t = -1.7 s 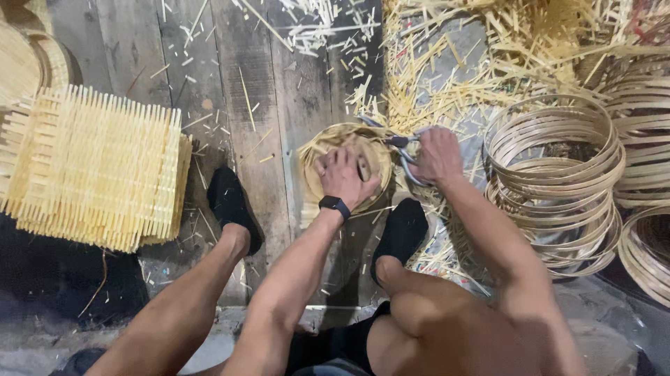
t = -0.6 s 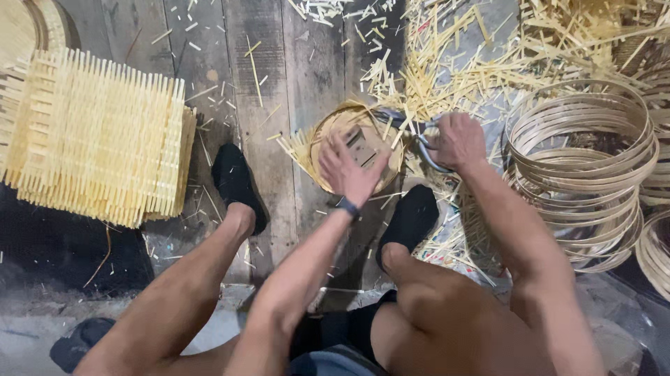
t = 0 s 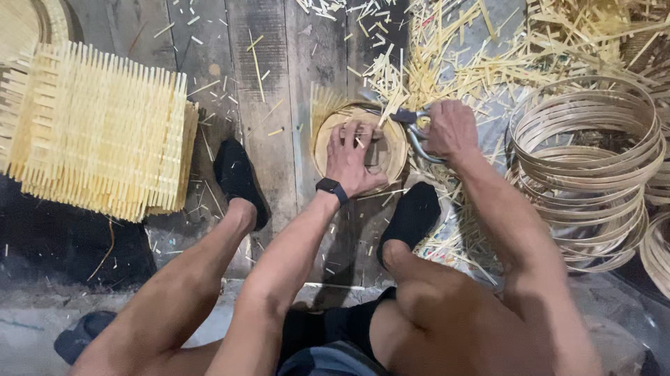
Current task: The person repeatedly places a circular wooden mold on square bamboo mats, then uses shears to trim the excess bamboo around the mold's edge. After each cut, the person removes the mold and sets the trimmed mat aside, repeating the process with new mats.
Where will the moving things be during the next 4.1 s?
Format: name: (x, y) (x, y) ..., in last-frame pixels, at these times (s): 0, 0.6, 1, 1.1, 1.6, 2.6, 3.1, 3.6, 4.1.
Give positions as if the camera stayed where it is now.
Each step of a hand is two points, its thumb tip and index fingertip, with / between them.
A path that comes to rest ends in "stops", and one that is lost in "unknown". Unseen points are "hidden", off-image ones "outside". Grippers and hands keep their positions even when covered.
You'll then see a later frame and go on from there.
metal shears: (406, 117) (412, 122) (414, 121) (409, 121) (410, 131) (430, 133) (473, 109) stops
left hand: (378, 181)/(371, 128) (383, 153)/(346, 121) (383, 158)/(360, 122) (384, 160)/(362, 124) (381, 165)/(367, 126) (366, 187)/(376, 145) (358, 111)/(351, 99) (365, 109)/(361, 102) (329, 137)/(325, 135)
right hand: (429, 129)/(442, 123) (429, 132)/(444, 122) (433, 133)/(445, 122) (426, 134)/(443, 122) (421, 149)/(442, 132) (439, 134)/(445, 129) (443, 138)/(473, 128) (403, 134)/(411, 136) (408, 154)/(411, 155)

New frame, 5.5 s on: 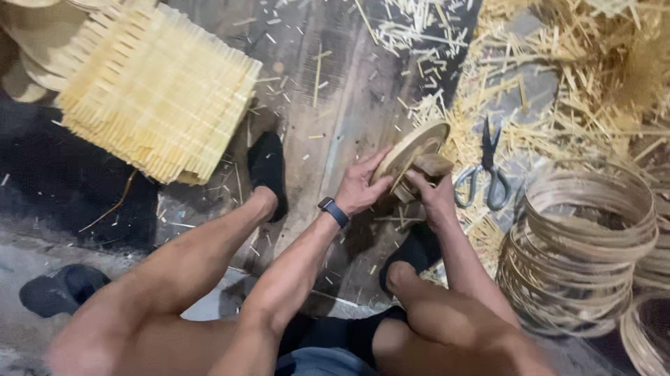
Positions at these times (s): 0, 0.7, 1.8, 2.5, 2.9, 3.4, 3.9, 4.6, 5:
round wooden mold: (421, 165) (418, 165) (410, 170) (388, 158) hidden hidden hidden hidden hidden
round rimmed bamboo mat: (410, 155) (408, 159) outside outside outside outside hidden hidden hidden
woven bamboo mat: (159, 90) (159, 90) (159, 90) (148, 86) (392, 150) (392, 154) (388, 157) (390, 165) (390, 165)
thin bamboo hoop: hidden hidden hidden hidden hidden hidden hidden (588, 186) (490, 173)
left hand: (390, 178)/(391, 145) (382, 143)/(384, 137) (375, 157)/(372, 158) (220, 94)/(213, 95) (374, 195)/(386, 184) (345, 157)/(339, 152) (340, 164)/(333, 156) (327, 141)/(306, 124) (447, 136)/(456, 128)
right hand: (410, 173)/(422, 157) (408, 176)/(417, 173) (444, 178)/(428, 180) (426, 178)/(421, 186) (457, 167)/(448, 163) (430, 174)/(436, 171) (430, 176)/(438, 174) (551, 207)/(557, 204) (559, 156)/(545, 144)

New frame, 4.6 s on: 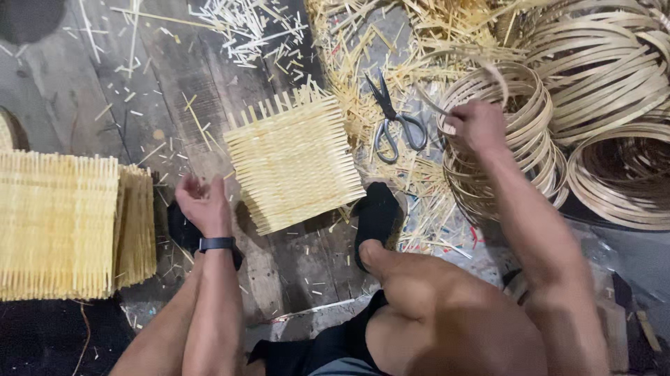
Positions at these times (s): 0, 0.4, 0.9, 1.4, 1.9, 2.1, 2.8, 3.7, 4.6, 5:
woven bamboo mat: (294, 163) (294, 163) (294, 163) (294, 163) (294, 163) (294, 163) (294, 163) (294, 166) (295, 174) (297, 177)
thin bamboo hoop: (463, 86) (319, 138) (278, 149) (291, 161) (293, 165) (294, 166) (295, 168) (294, 165) (294, 174) (296, 175)
left hand: (220, 174)/(193, 169) (261, 129)/(271, 115) (201, 135)/(213, 155) (235, 162)/(235, 163) (250, 176)/(243, 172) (251, 177)/(242, 174) (255, 178)/(248, 175) (278, 127)/(278, 129) (280, 132)/(273, 143) (253, 165)/(249, 168)
right hand: (446, 121)/(450, 115) (351, 97)/(345, 89) (324, 79)/(343, 103) (331, 137)/(335, 131) (331, 146)/(334, 140) (332, 148)/(337, 142) (332, 150)/(335, 144) (289, 133)/(293, 125) (303, 119)/(313, 134) (242, 149)/(263, 139)

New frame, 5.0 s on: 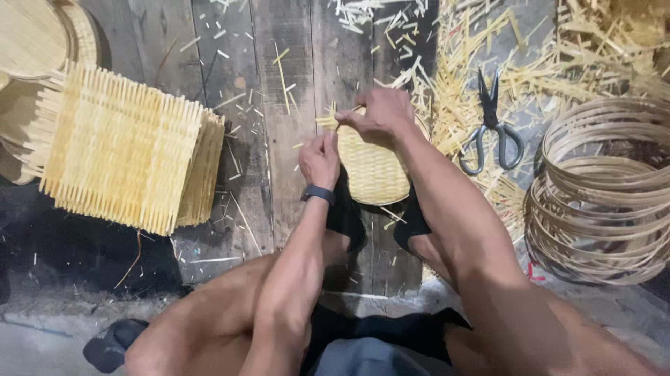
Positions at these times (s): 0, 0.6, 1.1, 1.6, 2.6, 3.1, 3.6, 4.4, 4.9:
metal shears: (490, 121) (490, 121) (490, 121) (490, 121) (481, 147) (469, 151) (450, 136) (438, 125) (441, 119)
round wooden mold: hidden hidden (370, 140) (386, 142) (385, 142) (386, 145) (387, 145) (391, 155) (396, 152)
woven bamboo mat: (377, 157) (386, 146) (372, 144) (386, 139) (383, 141) (386, 145) (386, 143) (390, 153) (395, 152)
thin bamboo hoop: (377, 155) (386, 143) (372, 141) (386, 138) (382, 140) (385, 144) (385, 143) (389, 153) (394, 151)
left hand: (332, 130)/(327, 131) (381, 112)/(370, 92) (364, 185)/(368, 174) (303, 158)/(299, 142) (398, 164)/(385, 119) (409, 162)/(384, 121) (415, 160)/(393, 121) (397, 186)/(413, 144) (421, 166)/(389, 124)
right hand: (332, 116)/(354, 106) (527, 122)/(539, 105) (414, 172)/(428, 130) (376, 162)/(369, 119) (454, 170)/(462, 167) (455, 170)/(481, 168) (444, 151)/(476, 141) (455, 139)/(474, 126) (456, 139)/(478, 126)

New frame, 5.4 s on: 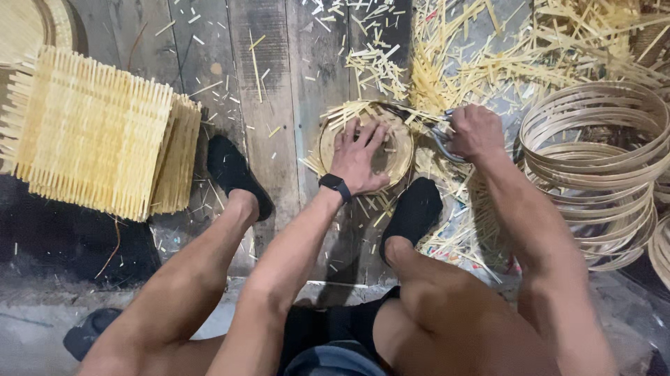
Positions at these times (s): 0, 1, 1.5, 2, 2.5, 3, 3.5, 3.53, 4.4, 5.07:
metal shears: (431, 121) (414, 113) (415, 116) (423, 118) (411, 112) (483, 89) (463, 99) stops
round wooden mold: (366, 148) (362, 141) (362, 146) (356, 143) (358, 139) (365, 148) (372, 157) (372, 157) (378, 155) (371, 140)
woven bamboo mat: (365, 147) (361, 140) (361, 145) (356, 141) (358, 139) (363, 145) (373, 153) (373, 153) (378, 153) (368, 139)
thin bamboo hoop: (365, 147) (361, 140) (361, 145) (356, 141) (358, 139) (363, 145) (373, 153) (373, 153) (378, 153) (368, 139)
left hand: (383, 177)/(384, 124) (391, 158)/(367, 122) (380, 175)/(382, 134) (380, 172)/(382, 129) (380, 168)/(371, 117) (360, 131)/(344, 103) (349, 119)/(344, 116) (349, 119)/(344, 116) (337, 156)/(330, 157) (345, 172)/(345, 172)
right hand: (446, 131)/(460, 120) (428, 133)/(448, 118) (433, 131)/(454, 133) (434, 127)/(453, 120) (432, 128)/(457, 121) (459, 116)/(492, 113) (407, 135)/(416, 136) (406, 135)/(415, 136) (418, 155)/(420, 158) (406, 159)/(417, 152)

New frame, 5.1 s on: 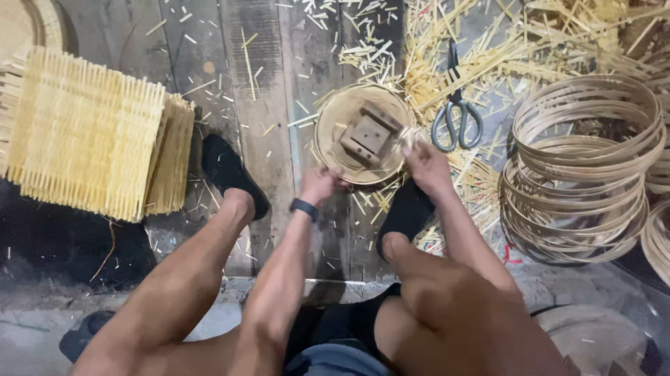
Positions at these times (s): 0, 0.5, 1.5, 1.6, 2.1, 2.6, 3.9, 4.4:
round wooden mold: (367, 135) (384, 143) (379, 140) (364, 132) (349, 106) hidden hidden hidden
woven bamboo mat: (364, 134) (370, 128) outside outside hidden hidden hidden hidden
woven bamboo mat: (82, 134) (82, 134) (82, 134) (82, 134) (90, 101) (304, 81) (339, 113) (339, 113)
thin bamboo hoop: (364, 134) (370, 128) outside outside hidden hidden hidden hidden
thin bamboo hoop: hidden hidden hidden hidden hidden hidden (600, 104) (570, 107)
left hand: (341, 167)/(341, 168) (333, 130)/(338, 125) (353, 121)/(358, 133) (336, 124)/(339, 126) (173, 121)/(143, 115) (326, 154)/(336, 136) (262, 116)/(240, 106) (270, 120)/(251, 107)
right hand: (401, 154)/(412, 147) (388, 150)/(406, 127) (413, 146)/(395, 123) (404, 126)/(381, 116) (387, 121)/(384, 127) (410, 107)/(392, 107) (552, 143)/(564, 143) (521, 151)/(533, 145)

